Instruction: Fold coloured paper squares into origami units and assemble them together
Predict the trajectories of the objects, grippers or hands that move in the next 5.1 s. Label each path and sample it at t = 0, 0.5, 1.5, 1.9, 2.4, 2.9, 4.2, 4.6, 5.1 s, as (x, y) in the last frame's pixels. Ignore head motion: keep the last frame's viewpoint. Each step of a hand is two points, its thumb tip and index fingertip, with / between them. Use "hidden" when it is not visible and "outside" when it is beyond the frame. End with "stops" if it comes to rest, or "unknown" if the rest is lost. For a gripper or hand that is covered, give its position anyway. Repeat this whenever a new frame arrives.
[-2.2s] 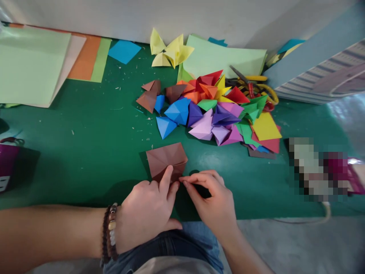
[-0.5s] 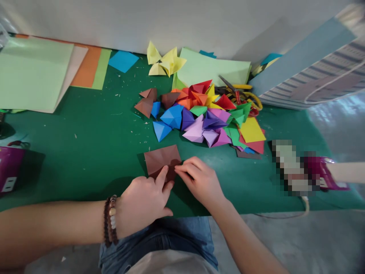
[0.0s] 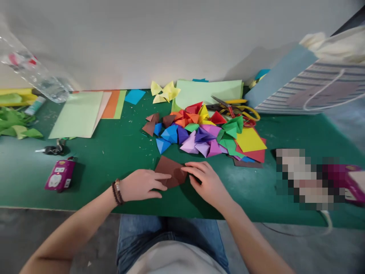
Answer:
brown origami paper square: (171, 171) (172, 172) (176, 177) (178, 177) (175, 176) stops
left hand: (162, 196)/(165, 192) (181, 211)/(175, 187) (175, 227)/(175, 196) (175, 226)/(176, 196) (175, 226)/(176, 196) (174, 225)/(178, 193) (181, 227)/(180, 190) stops
right hand: (191, 174)/(181, 170) (192, 184)/(185, 184) (190, 198)/(183, 192) (190, 191)/(187, 191) (181, 183)/(188, 185) (181, 181)/(188, 184) (184, 184)/(186, 188) (181, 190)/(183, 195) (195, 188)/(191, 183)

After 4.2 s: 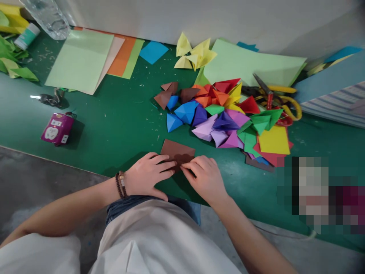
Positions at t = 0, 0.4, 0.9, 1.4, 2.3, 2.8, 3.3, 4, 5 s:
brown origami paper square: (177, 155) (178, 153) (178, 155) (172, 159) (176, 158) (181, 158) (182, 161) (181, 159) (184, 159)
left hand: (170, 202)/(178, 170) (171, 200)/(176, 169) (170, 202)/(177, 169) (185, 206)/(180, 176) (179, 202)/(178, 176) (168, 199)/(173, 171) (166, 203)/(176, 176) (170, 204)/(180, 174) (174, 203)/(179, 175)
right hand: (184, 166)/(184, 169) (179, 170)/(180, 175) (194, 173)/(192, 167) (186, 176)/(184, 175) (202, 160)/(197, 151) (198, 171)/(190, 169) (188, 176)/(186, 173) (183, 164)/(188, 169) (193, 168)/(193, 168)

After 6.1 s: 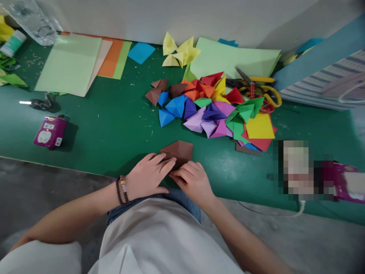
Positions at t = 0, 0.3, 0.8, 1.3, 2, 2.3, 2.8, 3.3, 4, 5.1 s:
left hand: (170, 192)/(176, 161) (176, 195)/(177, 168) (175, 193)/(177, 168) (174, 193)/(177, 169) (161, 191)/(172, 168) (167, 190)/(169, 165) (163, 198)/(170, 171) (168, 200)/(175, 168) (168, 198)/(175, 169) (170, 196)/(176, 162)
right hand: (174, 172)/(176, 175) (194, 168)/(193, 163) (185, 164)/(188, 167) (190, 154)/(193, 158) (195, 156)/(185, 154) (192, 169)/(185, 168) (183, 162)/(183, 164) (181, 161)/(184, 163) (181, 160)/(185, 163) (178, 168)/(179, 175)

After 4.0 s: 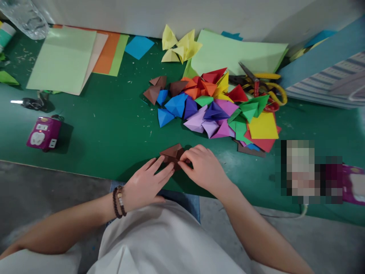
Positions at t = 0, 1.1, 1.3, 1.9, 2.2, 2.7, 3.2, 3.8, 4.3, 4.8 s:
brown origami paper square: (173, 155) (174, 156) (176, 156) (171, 157) (170, 156) (170, 157) (170, 158) (192, 137) (256, 26) (268, 18)
left hand: (167, 201)/(174, 171) (169, 199)/(175, 164) (169, 198)/(175, 163) (178, 200)/(178, 171) (176, 199)/(176, 170) (176, 199)/(177, 171) (176, 199)/(177, 171) (170, 134)/(161, 101) outside/(241, 12) (253, 4)/(271, 1)
right hand: (180, 162)/(184, 164) (177, 170)/(178, 177) (169, 177)/(172, 183) (183, 172)/(180, 171) (184, 163)/(183, 164) (191, 157)/(188, 158) (190, 154)/(189, 154) (212, 117)/(210, 115) outside outside/(256, 25)

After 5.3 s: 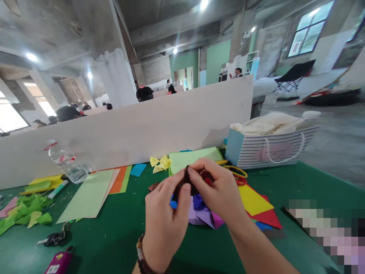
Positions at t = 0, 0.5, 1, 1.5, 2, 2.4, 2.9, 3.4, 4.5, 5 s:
brown origami paper square: (184, 185) (188, 190) (185, 199) (186, 198) (184, 201) (183, 203) (184, 207) (180, 203) (184, 208) (183, 205)
left hand: (180, 184)/(187, 172) (185, 180)/(185, 175) (189, 189)/(185, 187) (186, 185)/(185, 187) (185, 185)/(182, 189) (188, 188)/(184, 188) (192, 193)/(186, 197) (185, 187)/(179, 191) (188, 186)/(181, 195) (185, 185)/(179, 193)
right hand: (188, 170)/(190, 180) (186, 173)/(183, 177) (182, 174)/(179, 183) (183, 172)/(180, 179) (181, 182)/(179, 181) (181, 180)/(183, 182) (184, 181)/(193, 189) (181, 180)/(181, 184) (188, 180)/(185, 183) (187, 184)/(183, 182)

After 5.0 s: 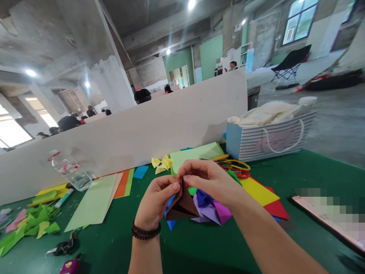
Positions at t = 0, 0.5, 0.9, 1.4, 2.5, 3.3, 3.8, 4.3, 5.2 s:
brown origami paper square: (182, 203) (185, 204) (185, 191) (171, 178) (183, 175) (179, 176) (178, 177) (173, 180) (178, 186)
left hand: (183, 183)/(179, 192) (186, 185)/(183, 194) (171, 177)/(186, 176) (171, 176)/(174, 169) (179, 184)/(174, 163) (168, 177)/(164, 162) (168, 180)/(172, 171) (163, 181)/(166, 171) (166, 181)/(160, 169)
right hand: (184, 182)/(180, 180) (189, 182)/(188, 182) (191, 173)/(192, 174) (180, 176)/(180, 157) (194, 161)/(191, 152) (189, 167)/(191, 161) (185, 172)/(185, 155) (187, 179)/(180, 183) (191, 183)/(180, 175)

